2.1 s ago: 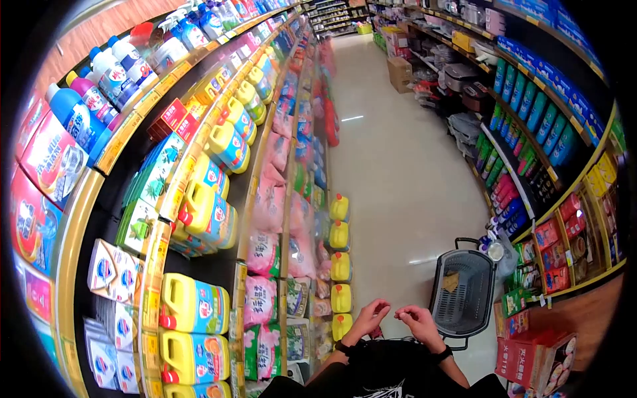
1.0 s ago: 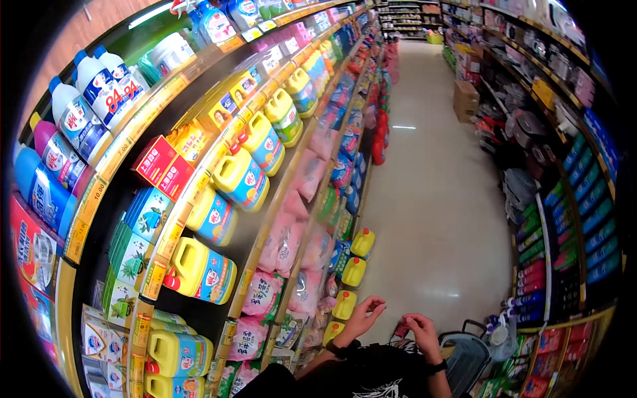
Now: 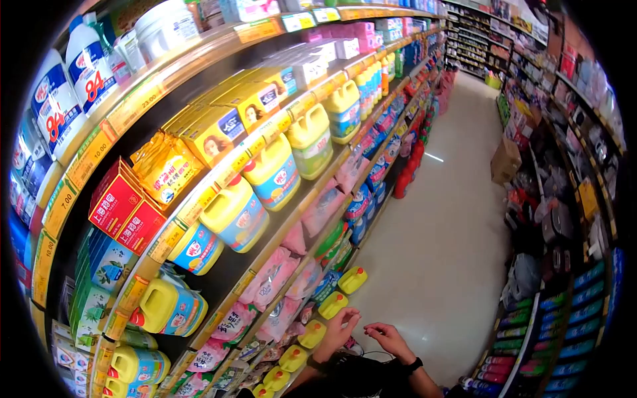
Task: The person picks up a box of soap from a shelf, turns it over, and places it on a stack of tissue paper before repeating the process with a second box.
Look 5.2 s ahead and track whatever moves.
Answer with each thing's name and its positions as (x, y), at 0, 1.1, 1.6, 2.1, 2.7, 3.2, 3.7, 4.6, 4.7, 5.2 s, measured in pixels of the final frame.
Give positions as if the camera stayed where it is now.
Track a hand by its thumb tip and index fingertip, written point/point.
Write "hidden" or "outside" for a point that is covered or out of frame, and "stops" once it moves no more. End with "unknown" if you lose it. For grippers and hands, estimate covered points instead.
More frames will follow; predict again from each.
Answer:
left hand: (357, 317)/(357, 312) (369, 292)/(368, 289) (380, 302)/(381, 299) (376, 310)/(377, 307) (365, 308)/(367, 307) (373, 306)/(374, 304) (385, 294)/(386, 292) (397, 355)/(398, 354) (399, 361)/(400, 361) (399, 391)/(401, 390)
right hand: (368, 331)/(364, 328) (405, 293)/(401, 295) (409, 314)/(405, 313) (402, 325)/(399, 325) (374, 320)/(374, 321) (376, 315)/(378, 318) (398, 303)/(397, 304) (386, 384)/(388, 384) (386, 393)/(388, 393) outside

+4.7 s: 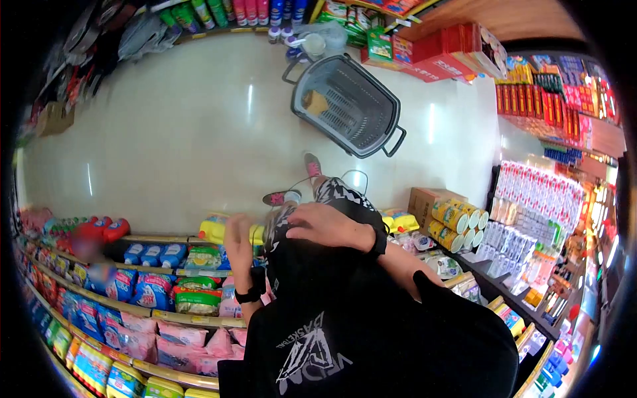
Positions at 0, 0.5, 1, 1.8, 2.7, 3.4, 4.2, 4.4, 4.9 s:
left hand: (243, 222)/(244, 215) (283, 203)/(281, 196) (226, 269)/(224, 262) (188, 289)/(184, 285) (136, 305)/(136, 306) unknown
right hand: (291, 237)/(292, 222) (321, 215)/(322, 207) (259, 274)/(265, 258) (189, 289)/(187, 280) (130, 313)/(133, 310) unknown

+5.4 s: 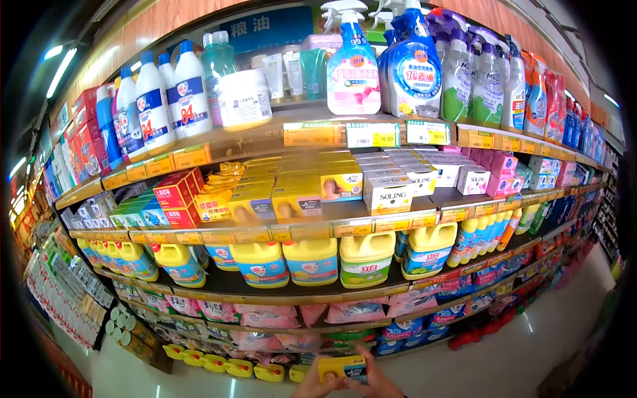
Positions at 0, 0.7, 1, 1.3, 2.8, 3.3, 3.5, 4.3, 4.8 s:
yellow and light blue soap box: (342, 370) (330, 378) (309, 380) (281, 382) (188, 388) (178, 364) (179, 366) (144, 378) (138, 387)
left hand: (343, 377)/(333, 358) (322, 387)/(313, 375) (299, 388)/(287, 377) (267, 391)/(259, 380) (174, 391)/(173, 388) (167, 366)/(165, 367) (170, 368)/(169, 370) (131, 377)/(135, 378) (129, 387)/(132, 388)
right hand: (346, 376)/(359, 344) (336, 389)/(337, 350) (316, 397)/(306, 352) outside/(277, 354) (186, 397)/(181, 368) (177, 371)/(169, 344) (179, 372)/(167, 346) (144, 383)/(137, 363) (136, 392)/(129, 371)

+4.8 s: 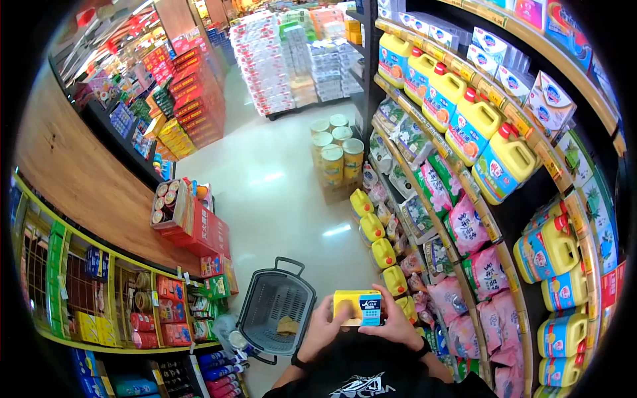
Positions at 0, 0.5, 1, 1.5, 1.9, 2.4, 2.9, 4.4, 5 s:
yellow and light blue soap box: (357, 308) (345, 292) (355, 263) (383, 224) (392, 208) (401, 206) (381, 201) (317, 201) (309, 204)
left hand: (347, 308)/(344, 299) (335, 291)/(334, 285) (348, 266)/(341, 259) (377, 228)/(370, 223) (387, 210)/(378, 205) (394, 209)/(385, 206) (375, 203)/(366, 201) (310, 200)/(306, 198) (301, 204)/(300, 206)
right hand: (359, 332)/(372, 286) (350, 314)/(358, 273) (364, 281)/(367, 239) (393, 241)/(394, 204) (402, 222)/(399, 189) (411, 218)/(407, 186) (390, 212)/(390, 182) (323, 216)/(327, 182) (314, 219)/(319, 185)

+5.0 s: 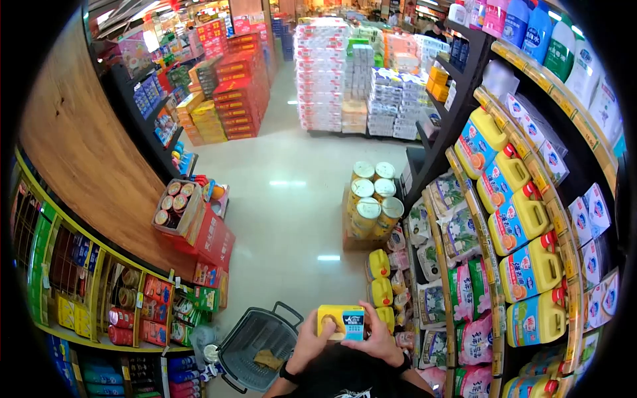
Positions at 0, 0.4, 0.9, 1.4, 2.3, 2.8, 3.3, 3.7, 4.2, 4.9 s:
yellow and light blue soap box: (341, 323) (350, 307) (365, 288) (383, 269) (408, 245) (394, 245) (376, 234) (364, 228) (353, 230) (344, 226)
left hand: (333, 324)/(330, 316) (341, 306)/(337, 300) (358, 289)/(351, 279) (376, 270)/(363, 252) (404, 244)/(391, 231) (390, 246)/(375, 233) (370, 237)/(356, 224) (359, 228)/(346, 216) (348, 231)/(335, 218) (340, 226)/(329, 215)
right hand: (342, 346)/(359, 303) (352, 327)/(368, 286) (368, 306)/(383, 266) (386, 287)/(396, 251) (412, 260)/(415, 230) (401, 257)/(400, 229) (384, 245)/(384, 216) (370, 241)/(373, 212) (358, 242)/(363, 213) (349, 239)/(356, 213)

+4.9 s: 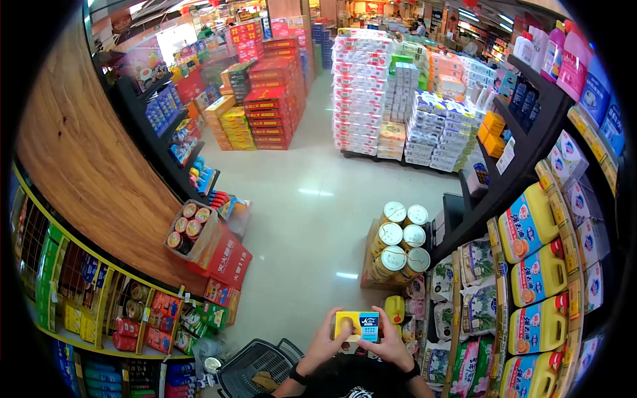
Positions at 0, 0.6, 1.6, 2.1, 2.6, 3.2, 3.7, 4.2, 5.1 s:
yellow and light blue soap box: (356, 326) (348, 324) (330, 326) (342, 300) (362, 250) (365, 217) (315, 179) (293, 170) (336, 123)
left hand: (351, 328)/(343, 309) (340, 324)/(333, 305) (323, 326)/(318, 307) (335, 300)/(328, 283) (357, 251)/(349, 239) (359, 218)/(352, 210) (311, 177)/(307, 171) (288, 173)/(287, 167) (331, 123)/(330, 118)
right hand: (358, 343)/(373, 309) (347, 339)/(366, 305) (329, 342)/(349, 309) (342, 316)/(358, 284) (366, 264)/(375, 237) (369, 224)/(376, 206) (316, 187)/(328, 172) (293, 177)/(305, 160) (337, 129)/(347, 120)

